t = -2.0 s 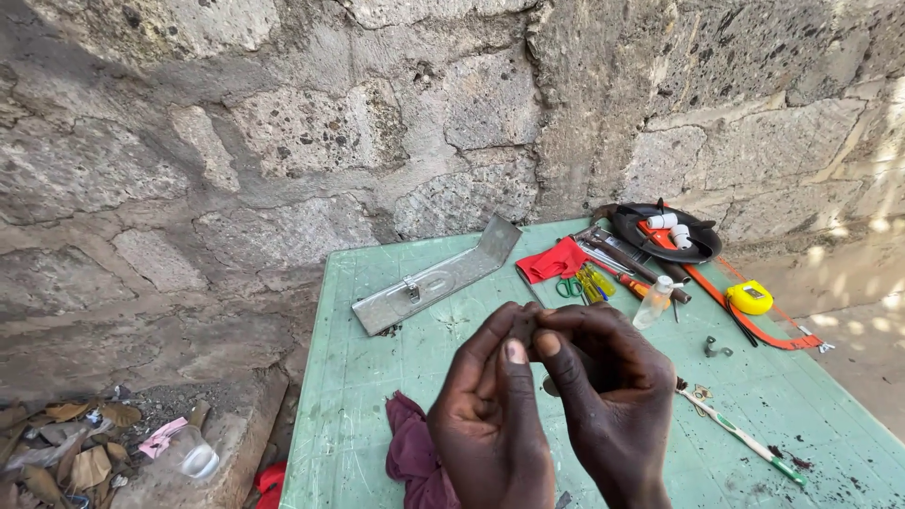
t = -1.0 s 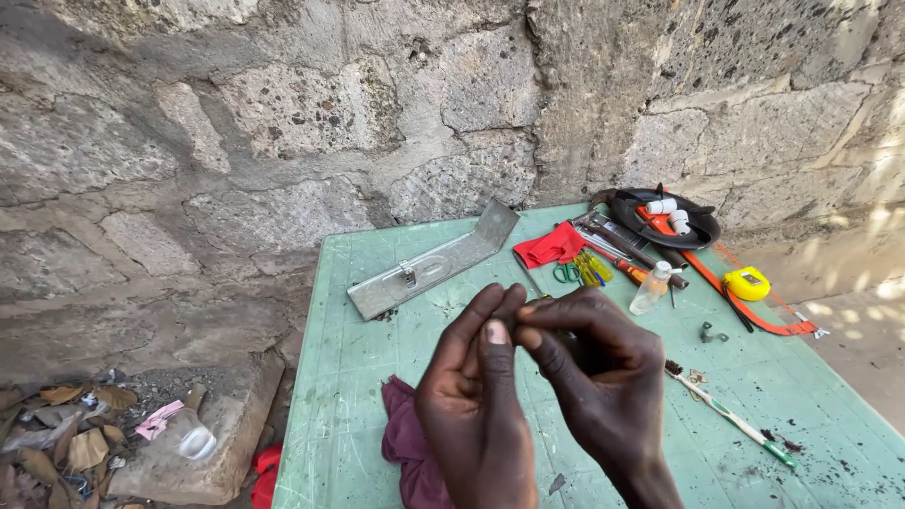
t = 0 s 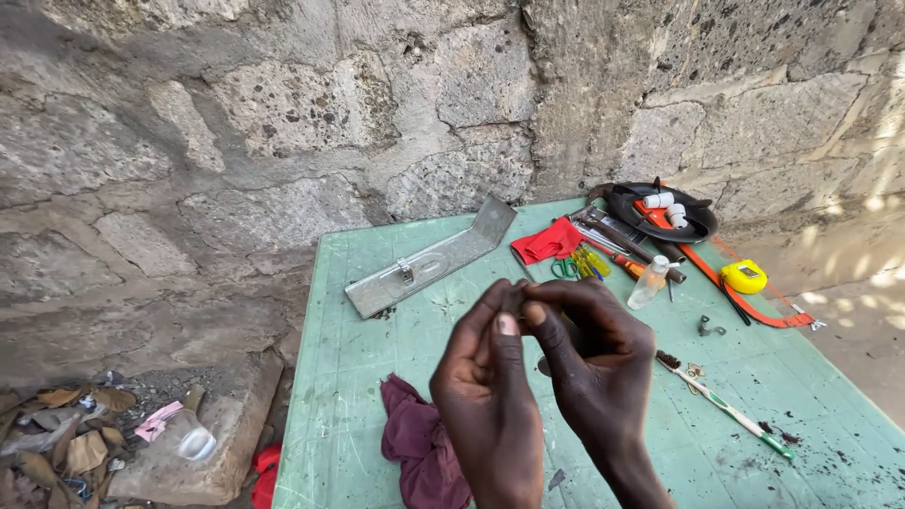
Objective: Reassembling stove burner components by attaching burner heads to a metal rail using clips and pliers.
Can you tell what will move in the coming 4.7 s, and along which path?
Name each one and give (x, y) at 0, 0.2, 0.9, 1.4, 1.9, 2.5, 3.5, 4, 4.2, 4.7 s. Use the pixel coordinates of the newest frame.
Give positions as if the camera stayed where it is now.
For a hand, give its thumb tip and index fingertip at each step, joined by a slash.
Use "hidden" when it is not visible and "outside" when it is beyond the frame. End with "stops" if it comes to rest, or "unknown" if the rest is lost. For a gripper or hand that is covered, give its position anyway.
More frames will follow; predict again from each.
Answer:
flat dark metal strip with hole: (518, 301) (520, 304) (531, 316) (526, 313) (531, 318) (533, 318) (534, 311) (532, 314) (533, 319) (572, 305)
left hand: (501, 318)/(502, 284) (493, 317)/(494, 286) (477, 324)/(484, 306) (499, 324)/(499, 308) (512, 331)/(515, 294) (508, 330)/(516, 300) (518, 331)/(524, 301) (517, 331)/(523, 301) (511, 330)/(518, 298) (523, 327)/(518, 315)
right hand: (527, 309)/(525, 300) (517, 321)/(515, 310) (538, 320)/(535, 304) (537, 317)/(534, 300) (545, 325)/(538, 310) (545, 323)/(547, 318) (545, 323)/(549, 313) (546, 324)/(548, 312) (545, 331)/(551, 322) (587, 313)/(589, 285)

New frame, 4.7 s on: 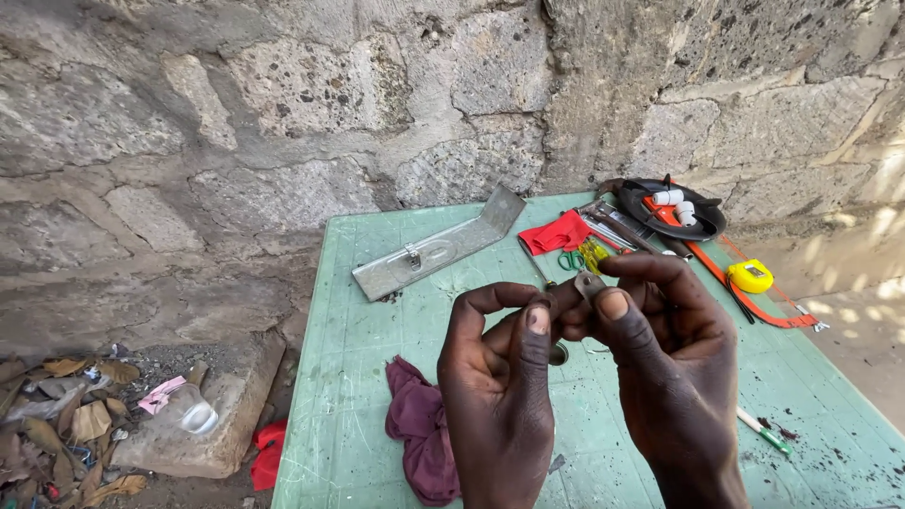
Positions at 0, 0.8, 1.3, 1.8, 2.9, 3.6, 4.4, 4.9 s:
flat dark metal strip with hole: (590, 290) (563, 305) (555, 308) (547, 314) (551, 319) (553, 324) (620, 292) (576, 367)
small rusty ring washer: hidden (542, 309) (537, 307) (536, 314) (538, 316) (538, 315) (555, 323) (531, 319)
left hand: (542, 309)/(536, 298) (538, 318)/(523, 273) (537, 322)/(535, 308) (532, 327)/(525, 328) (536, 328)/(528, 324) (531, 326)/(519, 322) (543, 321)/(543, 307) (524, 323)/(516, 303)
right hand: (605, 298)/(607, 271) (574, 315)/(580, 299) (567, 320)/(572, 304) (558, 326)/(558, 306) (563, 330)/(568, 319) (564, 334)/(569, 321) (638, 305)/(615, 284) (576, 322)/(580, 304)

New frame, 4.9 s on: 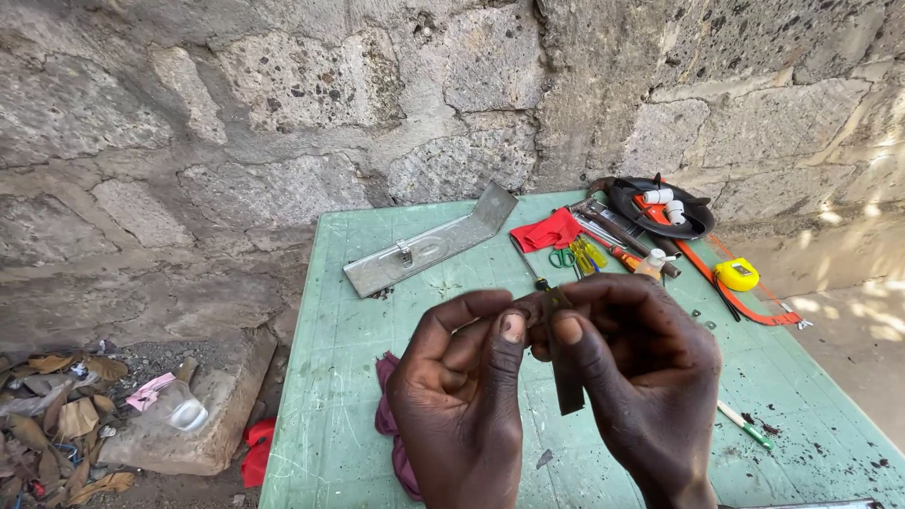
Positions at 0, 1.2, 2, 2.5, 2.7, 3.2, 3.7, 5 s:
flat dark metal strip with hole: (564, 361) (572, 381) (588, 371) (597, 365) (594, 365) (584, 344) (578, 312) (569, 309)
small rusty ring washer: (520, 314) hidden hidden (560, 317) (558, 313) hidden hidden hidden
left hand: (513, 317)/(507, 298) (541, 322)/(543, 292) (548, 322)/(533, 290) (569, 333)/(552, 298) (560, 331)/(555, 291) (558, 322)/(573, 300) (557, 322)/(570, 304) (547, 321)/(565, 314)
right hand: (565, 317)/(569, 299) (567, 316)/(558, 298) (566, 316)/(557, 300) (586, 310)/(575, 290) (587, 310)/(578, 288) (578, 304)/(573, 277) (587, 301)/(582, 276) (585, 304)/(577, 283)

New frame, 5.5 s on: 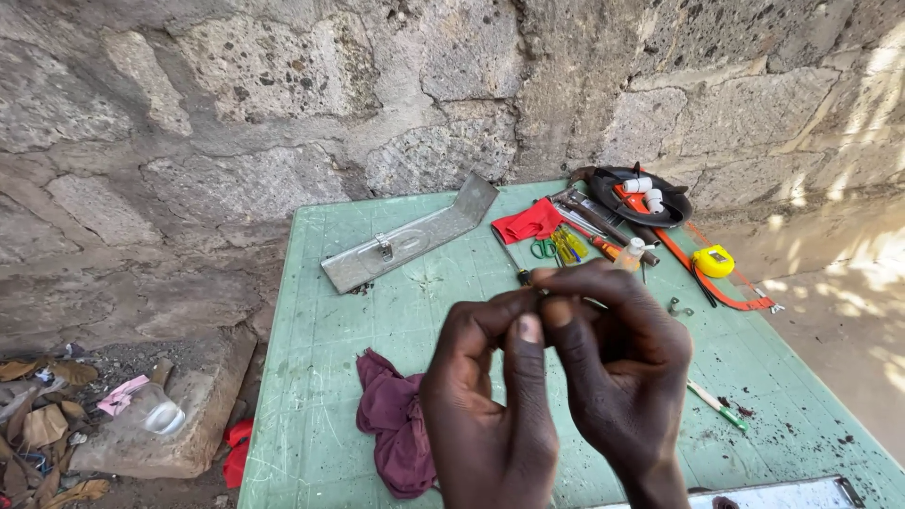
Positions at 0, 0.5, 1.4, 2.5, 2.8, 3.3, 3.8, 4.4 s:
flat dark metal strip with hole: (544, 296) (547, 294) (544, 307) (542, 322) (531, 317) (563, 376) (544, 342) (590, 339)
left hand: (522, 318)/(539, 312) (525, 318)/(541, 301) (516, 316)/(518, 299) (524, 338)/(494, 332) (522, 342)/(488, 334) (508, 334)/(514, 313) (511, 334)/(517, 316) (484, 314)/(496, 300)
right hand: (548, 304)/(539, 290) (555, 300)/(546, 286) (555, 304)/(546, 281) (555, 324)/(550, 307) (551, 320)/(540, 306) (567, 326)/(559, 311) (552, 326)/(541, 307) (595, 297)/(565, 278)

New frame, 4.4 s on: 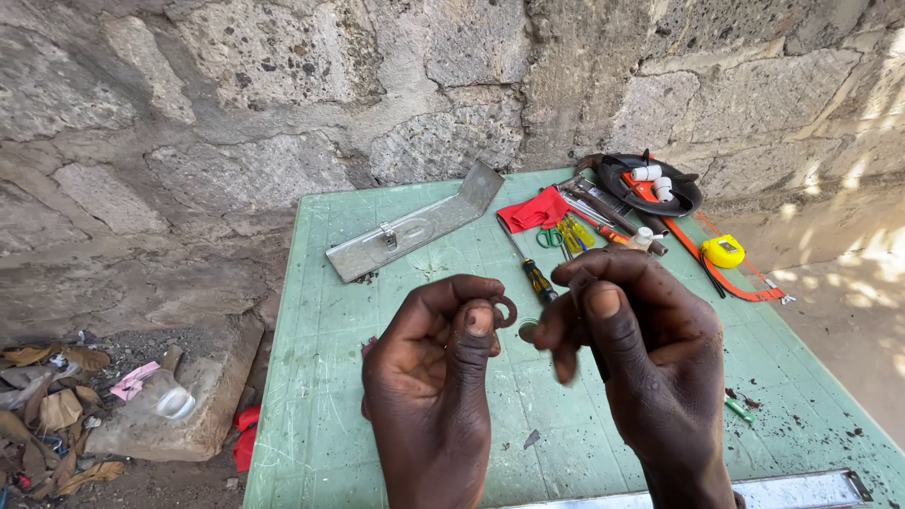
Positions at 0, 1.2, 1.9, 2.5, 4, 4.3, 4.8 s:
flat dark metal strip with hole: (591, 332) (557, 305) (520, 320) (524, 316) (520, 315) (536, 309) (526, 311)
right hand: (597, 290)/(567, 270) (567, 329)/(568, 285) (543, 328)/(540, 297) (541, 322)/(544, 297) (543, 324)/(542, 305) (560, 321)/(555, 302) (547, 318)/(547, 295)

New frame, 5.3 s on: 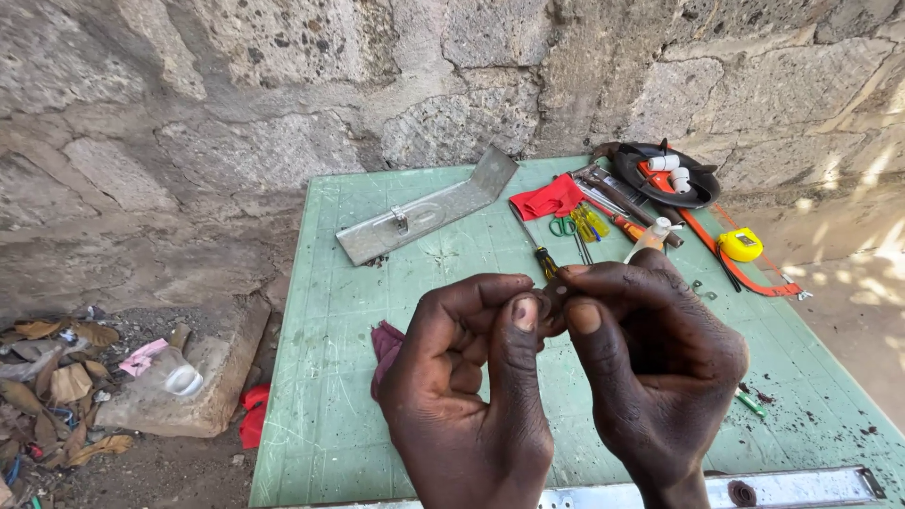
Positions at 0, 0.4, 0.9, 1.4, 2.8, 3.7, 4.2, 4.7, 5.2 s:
flat dark metal strip with hole: (556, 294) (573, 280) (561, 302) (545, 305) (554, 301) (564, 297) (549, 296) stops
small rusty ring washer: (539, 304) (565, 304) (553, 305) (534, 296) (543, 297) (520, 296) (535, 302) stops
left hand: (521, 299)/(522, 288) (547, 303)/(550, 292) (536, 300)/(536, 286) (518, 297)/(516, 282) (529, 296)/(528, 286) (502, 291)/(505, 285) (523, 298)/(523, 284) stops
right hand: (576, 300)/(573, 280) (599, 288)/(595, 269) (588, 313)/(584, 290) (565, 311)/(561, 289) (582, 307)/(579, 288) (590, 306)/(587, 284) (574, 300)/(566, 284) stops

